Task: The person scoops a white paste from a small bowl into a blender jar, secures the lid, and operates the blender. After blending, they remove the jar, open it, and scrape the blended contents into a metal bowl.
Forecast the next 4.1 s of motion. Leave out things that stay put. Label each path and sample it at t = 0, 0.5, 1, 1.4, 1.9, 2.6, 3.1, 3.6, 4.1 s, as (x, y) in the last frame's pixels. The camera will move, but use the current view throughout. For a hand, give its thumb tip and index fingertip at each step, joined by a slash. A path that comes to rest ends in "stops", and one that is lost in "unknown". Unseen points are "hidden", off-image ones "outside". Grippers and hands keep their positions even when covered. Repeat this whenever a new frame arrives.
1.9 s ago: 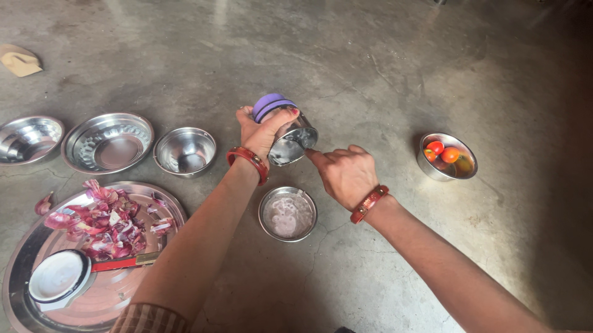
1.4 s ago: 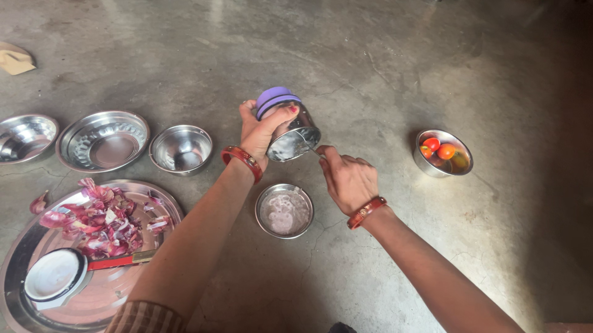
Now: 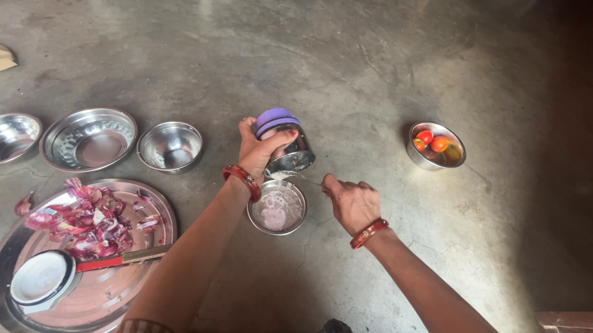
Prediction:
steel blender jar with purple base: (284, 143) (283, 142) (284, 139) (279, 137) (268, 135) (272, 132) (267, 126) (255, 122) (261, 120)
metal spoon: (304, 179) (307, 185) (301, 171) (294, 180) (306, 196) (292, 152) (267, 128) (272, 137) (284, 131)
left hand: (292, 131)/(261, 117) (292, 131)/(260, 118) (288, 127)/(259, 116) (277, 119)/(254, 117) (262, 118)/(233, 121) (249, 105)/(257, 110) (244, 102)/(243, 110) (231, 94)/(244, 99) (226, 95)/(259, 97)
right hand: (328, 188)/(331, 187) (326, 195)/(330, 195) (313, 180)/(315, 179) (310, 192)/(313, 193) (323, 201)/(325, 199) (303, 164)/(300, 153) (280, 139)/(275, 127) (288, 154)/(285, 143) (297, 146)/(294, 138)

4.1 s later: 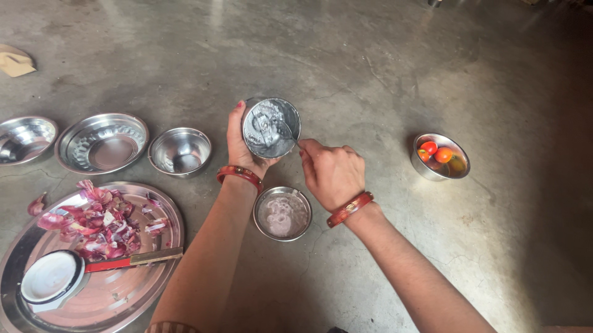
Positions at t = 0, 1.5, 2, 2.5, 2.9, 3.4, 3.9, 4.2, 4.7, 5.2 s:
metal spoon: (293, 137) (285, 129) (274, 123) (265, 128) (272, 133) (276, 134) (273, 128) (280, 134) (269, 134) (289, 147)
left hand: (238, 102)/(269, 104) (242, 105)/(274, 108) (240, 106)/(271, 107) (243, 106)/(273, 109) (242, 106)/(271, 112) (243, 103)/(278, 115) (256, 104)/(264, 108) (258, 103)/(252, 104) (253, 102)/(245, 103) (253, 106)/(244, 105)
right hand: (305, 152)/(302, 145) (294, 111)/(292, 111) (288, 118)/(283, 116) (278, 123)/(276, 123) (277, 135)/(276, 133) (288, 135)/(286, 134) (283, 133)/(285, 129) (287, 143)/(286, 139) (283, 152)/(279, 142) (303, 159)/(296, 149)

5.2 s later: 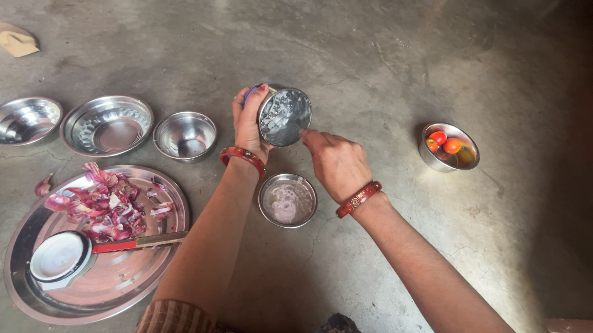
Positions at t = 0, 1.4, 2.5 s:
steel blender jar with purple base: (281, 116) (298, 138) (290, 148)
metal spoon: (296, 131) (305, 171) (320, 154)
left hand: (261, 87)/(250, 86) (287, 114)/(273, 113) (281, 122)/(258, 131)
right hand: (310, 143)/(304, 133) (325, 185)/(320, 182) (332, 165)/(329, 157)

